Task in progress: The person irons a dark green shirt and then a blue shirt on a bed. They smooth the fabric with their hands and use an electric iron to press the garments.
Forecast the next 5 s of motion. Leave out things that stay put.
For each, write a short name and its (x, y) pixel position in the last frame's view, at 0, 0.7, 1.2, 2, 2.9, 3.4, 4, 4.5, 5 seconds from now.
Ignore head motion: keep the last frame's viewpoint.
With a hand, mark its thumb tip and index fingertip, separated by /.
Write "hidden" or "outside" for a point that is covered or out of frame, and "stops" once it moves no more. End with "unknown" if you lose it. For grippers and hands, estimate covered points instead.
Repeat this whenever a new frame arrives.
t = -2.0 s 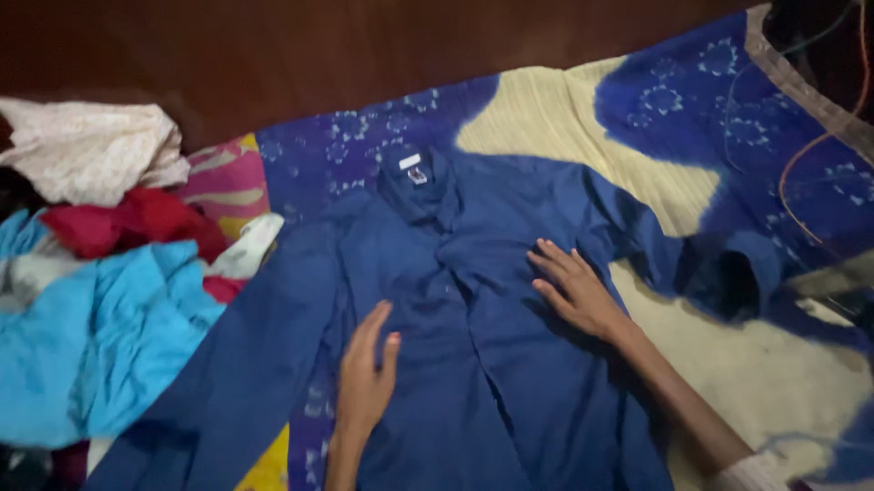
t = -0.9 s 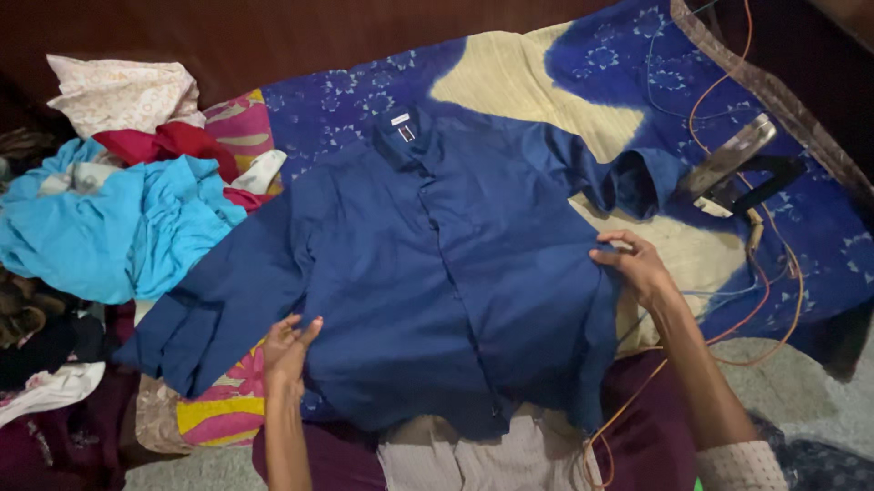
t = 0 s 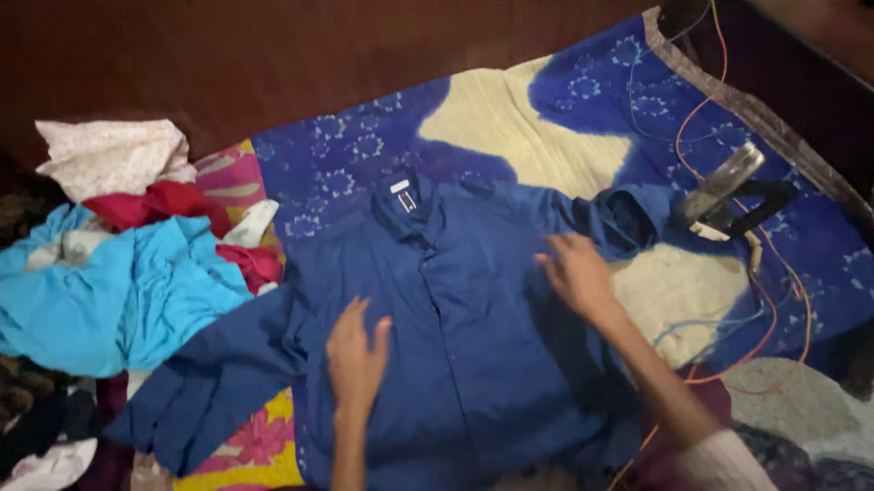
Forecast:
dark blue button-up shirt: (444, 341) (444, 341) (432, 303) (429, 290) (422, 293) (424, 288) (424, 272) (430, 265) (419, 261)
left hand: (379, 325)/(357, 308) (395, 209)/(376, 212) (392, 197)/(383, 196) (391, 212)/(389, 198) (391, 211)/(390, 204) (395, 221)/(388, 202) (397, 206)/(399, 196) (401, 196)/(398, 176) (397, 191)/(397, 173)
right hand: (543, 263)/(546, 244) (460, 203)/(473, 195) (433, 200)/(439, 185) (408, 194)/(410, 175) (411, 207)/(414, 201) (407, 209)/(402, 202) (425, 208)/(417, 198) (409, 197)/(411, 191) (406, 191)/(405, 183)

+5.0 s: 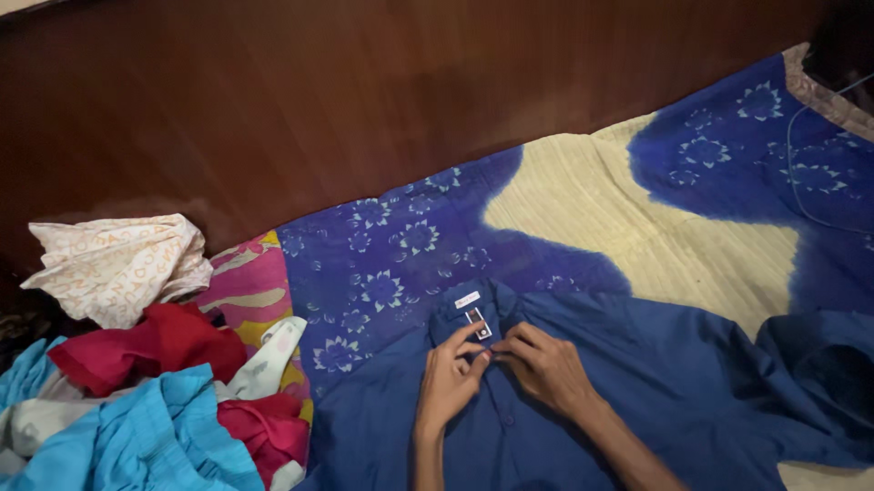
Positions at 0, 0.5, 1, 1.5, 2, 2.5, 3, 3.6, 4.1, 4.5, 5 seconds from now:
dark blue button-up shirt: (508, 434) (510, 435) (509, 436) (508, 439) (507, 437) (511, 437) (512, 440) (515, 478) stops
left hand: (487, 355)/(483, 323) (492, 358)/(486, 312) (485, 356)/(489, 322) (490, 357)/(482, 322) (478, 335)/(476, 330) (504, 387)/(488, 352) (486, 365)/(479, 354) (444, 331)/(435, 314) (501, 289)/(497, 294) (682, 447)/(645, 395) outside/(845, 450)
right hand: (501, 359)/(500, 347) (504, 358)/(503, 344) (507, 357)/(506, 345) (498, 350)/(501, 333) (529, 314)/(527, 303) (527, 335)/(510, 318) (503, 361)/(505, 349) (546, 303)/(536, 290) (520, 346)/(539, 293) (703, 445)/(702, 400) outside

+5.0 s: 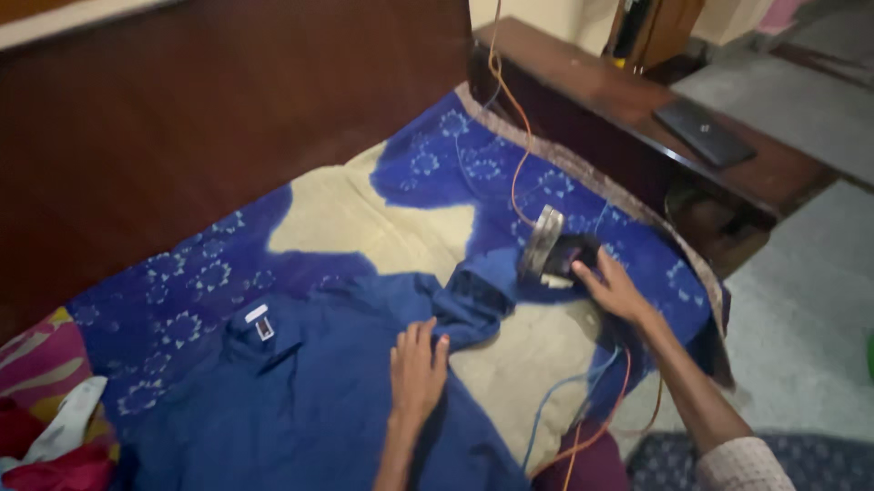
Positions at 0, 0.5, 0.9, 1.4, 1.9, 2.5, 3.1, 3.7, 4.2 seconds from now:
electric iron: (557, 252) (544, 256) (552, 297) (394, 370) (351, 297) (404, 362) (359, 314) (412, 368) (378, 399)
left hand: (443, 340)/(432, 322) (467, 353)/(460, 331) (350, 412)/(334, 386) (305, 441)/(274, 416) (318, 431)/(280, 410) (291, 401)/(273, 381) (287, 397)/(261, 372) (276, 406)/(260, 381) (278, 452)/(260, 420)
right hand: (577, 265)/(581, 248) (546, 237)/(557, 240) (515, 277)/(526, 295) (325, 372)/(341, 369) (287, 277)/(306, 271) (336, 345)/(362, 349) (301, 286)/(325, 289) (343, 353)/(369, 360) (296, 388)/(324, 389)

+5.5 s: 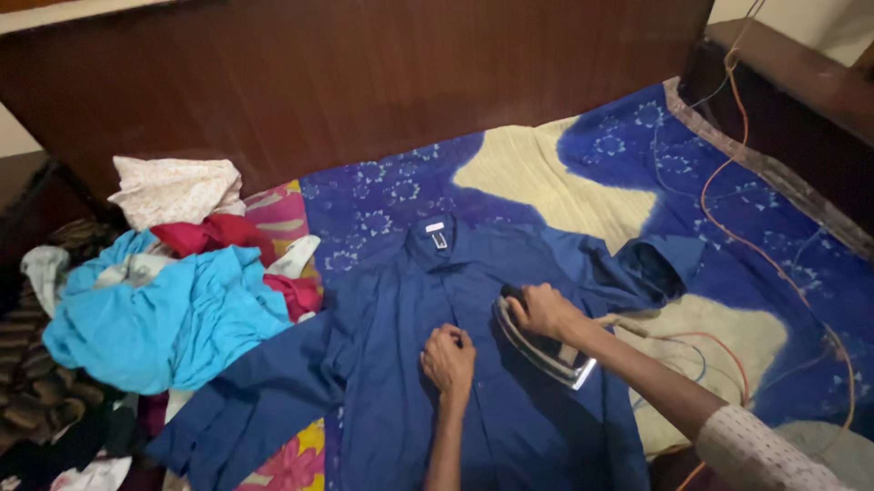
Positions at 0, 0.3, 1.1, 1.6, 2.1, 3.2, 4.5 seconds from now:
electric iron: (546, 341) (527, 312) (506, 245) (509, 237) (458, 317) (398, 288) (434, 325)
pile of turquoise, red and white clothes: (171, 311) (171, 311) (171, 311) (171, 311) (171, 311) (157, 300) (140, 301)
left hand: (461, 330)/(455, 331) (482, 313)/(457, 285) (496, 312)/(472, 285) (496, 306)/(472, 285) (338, 322)/(337, 315) (248, 283)/(231, 272) (352, 303)/(345, 283)
right hand: (508, 303)/(524, 304) (498, 281)/(513, 272) (487, 208)/(505, 213) (490, 198)/(490, 212) (433, 263)/(441, 278) (372, 250)/(388, 263) (405, 272)/(424, 283)

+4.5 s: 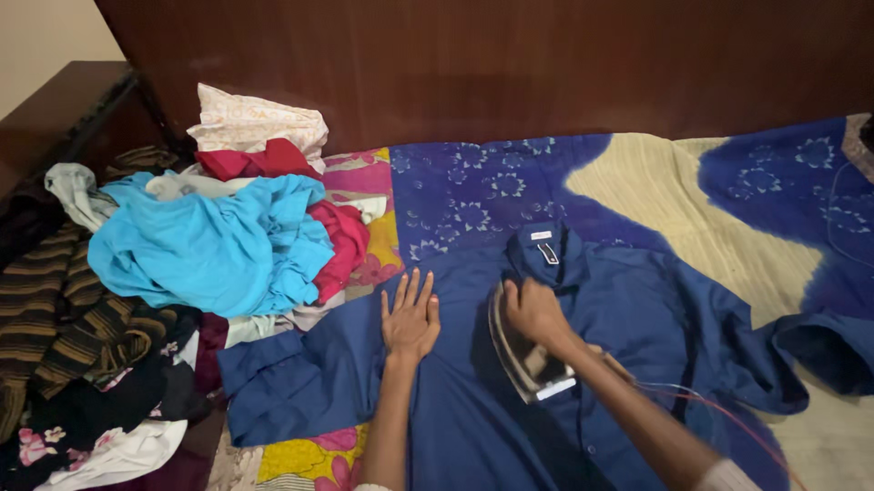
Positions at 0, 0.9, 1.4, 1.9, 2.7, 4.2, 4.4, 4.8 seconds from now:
electric iron: (529, 348) (495, 476) (487, 374) (495, 475) (671, 442) (785, 433) outside outside
left hand: (434, 297)/(428, 271) (346, 384)/(360, 354) (416, 473)/(399, 482) outside (597, 474)/(551, 427) outside/(580, 440) outside/(578, 440) (523, 390)/(501, 359)
right hand: (508, 278)/(522, 293) outside/(465, 470) (445, 355)/(469, 344) outside/(464, 469) (656, 410)/(655, 407) (785, 392)/(810, 398) outside outside

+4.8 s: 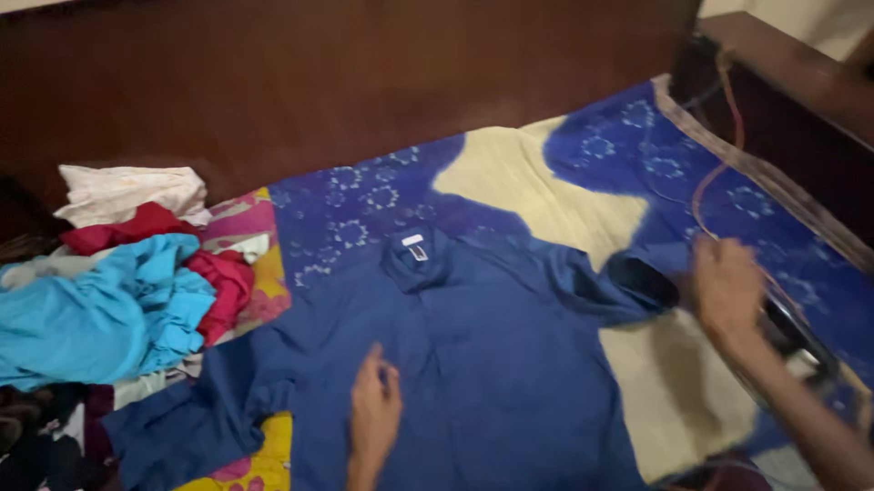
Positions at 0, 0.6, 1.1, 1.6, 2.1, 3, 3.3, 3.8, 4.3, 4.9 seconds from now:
dark blue button-up shirt: (444, 382) (442, 348) (425, 283) (419, 280) (439, 334) (436, 325) (427, 309) (424, 302) (431, 313) (424, 307)
left hand: (393, 368)/(375, 348) (343, 276)/(334, 267) (356, 208)/(328, 192) (373, 333)/(348, 304) (368, 436)/(337, 403) (546, 398)/(524, 358) (535, 295)/(511, 269) (524, 275)/(500, 247) (527, 278)/(503, 248) (312, 286)/(305, 295)
right hand: (680, 270)/(705, 254) (508, 257)/(526, 257) (484, 162)/(491, 156) (482, 277)/(476, 244) (581, 359)/(597, 347) (594, 339)/(603, 330) (550, 227)/(554, 229) (570, 186)/(579, 173) (545, 225)/(553, 228) (489, 282)/(499, 248)

